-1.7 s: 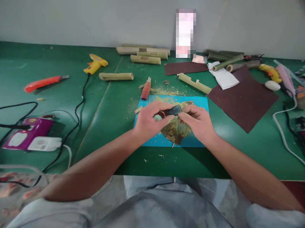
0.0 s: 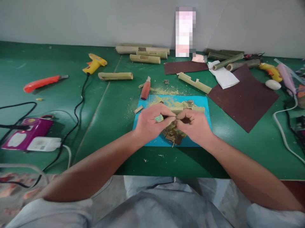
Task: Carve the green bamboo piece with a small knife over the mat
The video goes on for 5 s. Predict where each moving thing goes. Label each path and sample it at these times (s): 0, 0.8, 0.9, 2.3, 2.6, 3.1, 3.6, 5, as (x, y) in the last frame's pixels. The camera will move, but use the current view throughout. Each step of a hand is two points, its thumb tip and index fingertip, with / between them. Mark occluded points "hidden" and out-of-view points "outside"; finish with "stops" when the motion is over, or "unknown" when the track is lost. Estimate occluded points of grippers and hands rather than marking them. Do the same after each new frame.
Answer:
left hand: (173, 116)/(174, 119) (173, 115)/(172, 112) (173, 114)/(172, 113) (172, 116)/(163, 125) (171, 116)/(163, 125) (168, 111)/(164, 122) (173, 114)/(165, 125) (172, 113)/(171, 117)
right hand: (177, 122)/(177, 125) (178, 113)/(182, 118) (178, 114)/(182, 118) (174, 117)/(181, 122) (175, 116)/(181, 120) (176, 118)/(178, 117) (175, 118)/(175, 111) (177, 113)/(175, 116)

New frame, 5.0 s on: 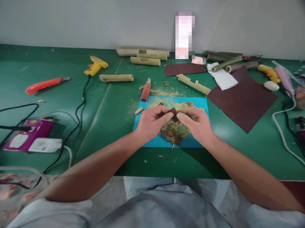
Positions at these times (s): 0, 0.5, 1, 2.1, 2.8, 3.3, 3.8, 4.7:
green bamboo tube with a cut slot: (182, 112) (182, 112) (182, 112) (182, 112) (182, 112) (182, 110) (177, 114) (176, 114)
folded sandpaper piece: (173, 115) (173, 115) (174, 115) (161, 112) (156, 103) (162, 107) stops
small brown sandpaper scrap: hidden hidden hidden (201, 98) (208, 100) stops
left hand: (171, 114)/(171, 118) (171, 115)/(167, 120) (177, 118)/(173, 124) (166, 109)/(163, 118) (164, 104)/(164, 103) (166, 111)/(167, 103) (167, 109)/(168, 106) (167, 106)/(169, 104)
right hand: (177, 114)/(175, 117) (177, 114)/(174, 114) (175, 114)/(179, 119) (197, 101)/(200, 111) (201, 98)/(202, 94) (190, 115)/(191, 112) (178, 121)/(183, 120) (178, 121)/(182, 122)

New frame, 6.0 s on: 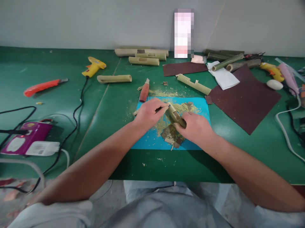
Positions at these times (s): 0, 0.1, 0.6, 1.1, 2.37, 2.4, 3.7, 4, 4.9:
folded sandpaper piece: (161, 108) (163, 113) (165, 113) hidden (166, 114) (166, 114) (162, 107) (164, 107) hidden
left hand: (167, 108)/(169, 108) (169, 110)/(171, 110) (171, 109)/(173, 109) (171, 110)/(174, 110) (171, 109)/(173, 109) (171, 109)/(173, 109) (170, 108)/(172, 107) (171, 109)/(174, 108) (174, 112)/(176, 111)

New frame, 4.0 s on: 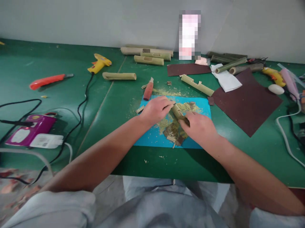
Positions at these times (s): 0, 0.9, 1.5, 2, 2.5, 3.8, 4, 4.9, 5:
green bamboo tube with a cut slot: (179, 115) (182, 119) (181, 119) (182, 120) (182, 120) (181, 117) (181, 117) (180, 118) (179, 115)
folded sandpaper piece: (167, 106) hidden hidden hidden hidden (169, 109) (170, 114) (167, 106) (167, 105)

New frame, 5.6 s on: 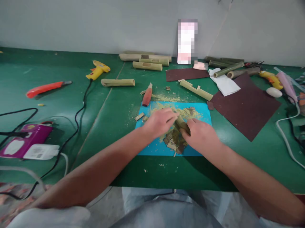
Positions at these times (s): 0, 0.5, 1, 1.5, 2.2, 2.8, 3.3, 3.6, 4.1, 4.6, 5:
left hand: (175, 115)/(179, 114) (177, 117)/(179, 116) (174, 112)/(177, 112) (172, 110)/(174, 110) (176, 118)/(178, 118) (177, 119)/(178, 120) (172, 112)/(175, 110) (174, 115)/(176, 113) (176, 118)/(178, 116) (178, 120)/(179, 120) (175, 118)/(177, 116)

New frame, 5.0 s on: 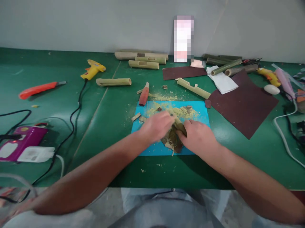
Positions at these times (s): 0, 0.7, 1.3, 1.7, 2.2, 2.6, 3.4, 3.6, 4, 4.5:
left hand: (172, 117)/(175, 115) (172, 117)/(174, 114) (175, 121)/(176, 122) (173, 118)/(175, 115) (174, 119)/(177, 117) (174, 121)/(176, 121) (166, 108)/(169, 106) (172, 115)/(174, 112) (165, 107)/(168, 104) (173, 121)/(177, 119)

